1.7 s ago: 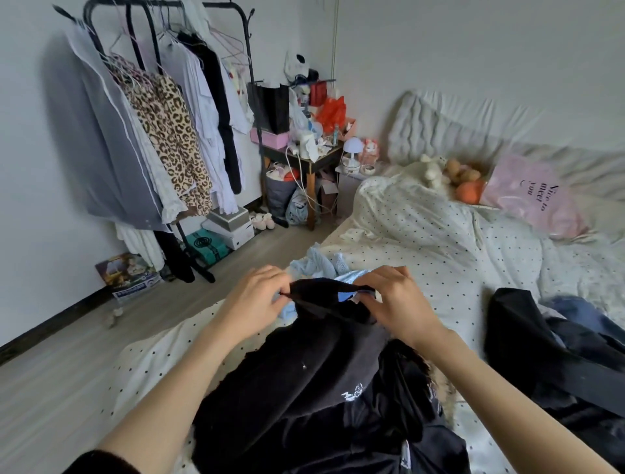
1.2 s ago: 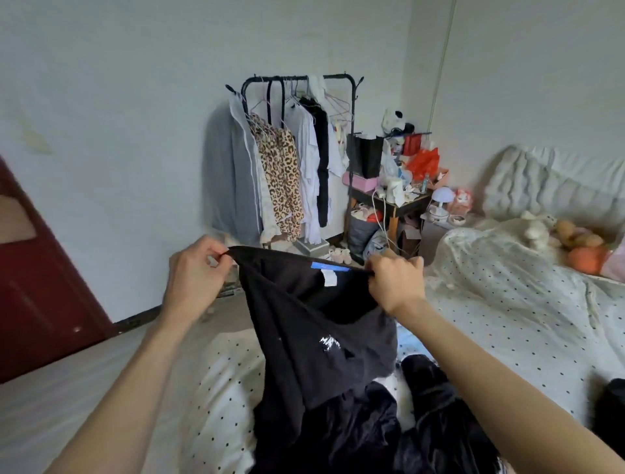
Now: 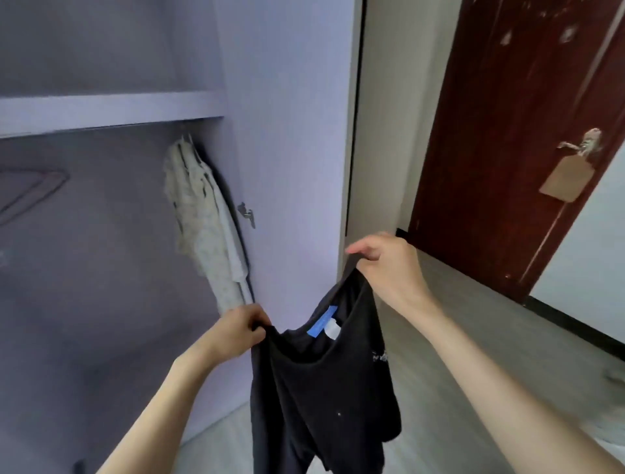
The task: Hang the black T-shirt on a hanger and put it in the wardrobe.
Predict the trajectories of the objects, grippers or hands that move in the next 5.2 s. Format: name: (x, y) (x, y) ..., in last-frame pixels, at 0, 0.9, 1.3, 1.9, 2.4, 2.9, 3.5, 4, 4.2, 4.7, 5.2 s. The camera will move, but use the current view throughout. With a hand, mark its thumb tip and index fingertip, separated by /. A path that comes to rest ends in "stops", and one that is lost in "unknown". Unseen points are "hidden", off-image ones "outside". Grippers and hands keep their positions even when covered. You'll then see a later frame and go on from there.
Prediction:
black T-shirt with small white logo: (327, 391) (131, 327) (71, 305) outside outside (1, 302) (64, 305) (70, 328) (68, 317) (68, 289) (101, 288)
coral red hanger: hidden (11, 198) (11, 198) (11, 198) (6, 198) (63, 196) (132, 264) (110, 223) (114, 206) (82, 236) (122, 245)
left hand: (258, 329)/(270, 328) (62, 323)/(43, 329) outside outside outside outside (13, 284)/(12, 272) (35, 283)/(35, 274) (32, 273)/(31, 270) (30, 236)/(33, 232) outside
right hand: (367, 262)/(344, 251) (121, 200)/(96, 198) (123, 211)/(114, 212) (32, 239)/(34, 241) outside (50, 199)/(40, 186) (124, 238)/(114, 248) (125, 211)/(128, 227) (128, 200)/(124, 217) (105, 216)/(113, 230) (101, 228)/(117, 237)

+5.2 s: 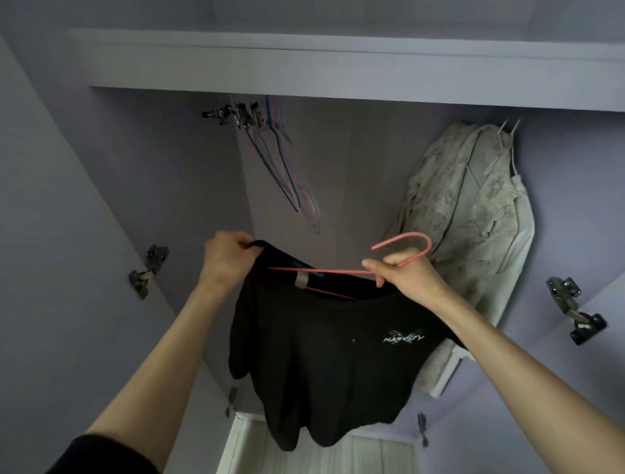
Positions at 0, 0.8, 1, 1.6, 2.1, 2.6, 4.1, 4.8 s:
black T-shirt with small white logo: (332, 352) (356, 326) (326, 328) (318, 330) (317, 325) (333, 331) (445, 236) (460, 243)
coral red hanger: (366, 277) (372, 253) (355, 250) (325, 241) (324, 236) (351, 242) (488, 143) (504, 148)
left hand: (257, 243)/(258, 241) (274, 247)/(282, 244) (264, 243)/(272, 240) (230, 247)/(235, 243) (251, 240)/(256, 233) (280, 245)/(284, 236) (394, 144)/(442, 79) (393, 153)/(441, 81)
right hand: (361, 259)/(376, 283) (361, 237)/(365, 246) (391, 254)/(390, 244) (396, 253)/(392, 242) (408, 241)/(403, 232) (384, 241)/(382, 250) (485, 152)/(475, 143) (493, 169)/(487, 164)

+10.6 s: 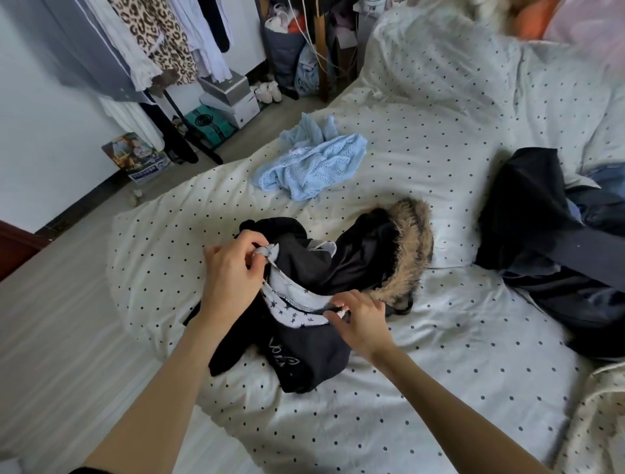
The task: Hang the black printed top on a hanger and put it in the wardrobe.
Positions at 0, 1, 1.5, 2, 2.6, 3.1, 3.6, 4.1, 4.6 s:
black printed top with star-patterned collar: (298, 323) (36, 472) outside hidden hidden hidden hidden hidden hidden
left hand: (255, 253)/(267, 245) outside unknown
right hand: (327, 310)/(330, 301) (9, 434)/outside outside unknown

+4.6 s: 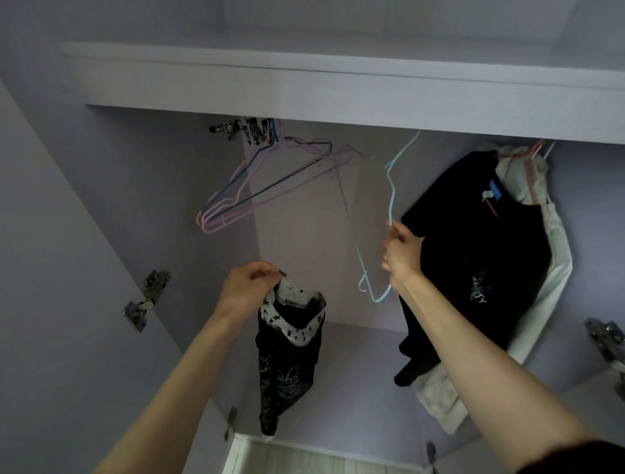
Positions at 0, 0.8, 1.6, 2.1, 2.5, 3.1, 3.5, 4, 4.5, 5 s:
black printed top with star-patterned collar: (289, 352) (289, 367) (284, 379) (285, 364) (285, 349) (302, 349) (330, 347) (282, 371) (257, 375) (283, 367)
light blue hanger: (371, 220) (399, 270) (394, 247) (334, 250) (308, 277) (339, 291) (321, 285) (321, 330) (296, 371) (326, 343)
left hand: (277, 270)/(281, 270) (282, 289)/(284, 289) (283, 296)/(285, 299) (269, 288)/(269, 292) (242, 264)/(243, 263) (223, 272)/(225, 273) (280, 281)/(281, 283) (265, 277)/(272, 283) (246, 284)/(251, 289) (239, 283)/(244, 288)
right hand: (391, 231)/(383, 220) (393, 290)/(405, 310) (404, 274)/(417, 305) (363, 266)/(377, 286) (348, 287)/(359, 295) (368, 281)/(384, 290) (307, 260)/(323, 294) (340, 304)/(336, 305) (317, 347)/(319, 328) (348, 310)/(350, 306)

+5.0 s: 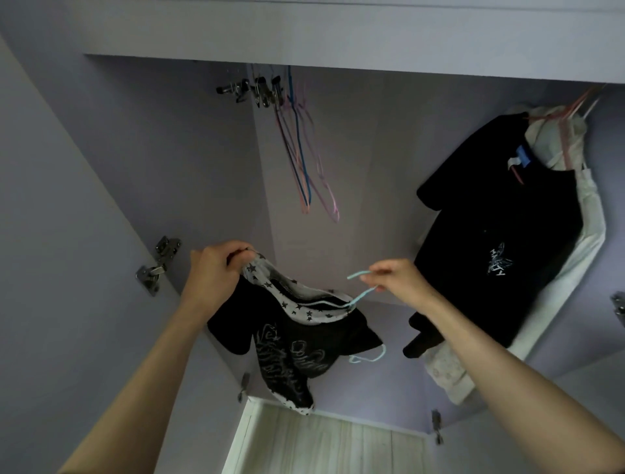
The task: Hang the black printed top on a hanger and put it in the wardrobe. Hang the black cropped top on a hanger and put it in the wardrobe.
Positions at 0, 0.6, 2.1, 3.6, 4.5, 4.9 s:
black printed top with star-patterned collar: (293, 332) (342, 332) (476, 336) (502, 217) (537, 356) hidden
light blue hanger: (337, 311) (357, 260) (472, 251) (533, 146) hidden hidden
left hand: (249, 249)/(254, 254) (290, 273)/(294, 275) (404, 199)/(429, 159) (429, 156)/(509, 58) outside unknown
right hand: (360, 279)/(362, 275) (335, 206)/(332, 207) (473, 267)/(460, 255) (541, 150)/(530, 139) outside unknown

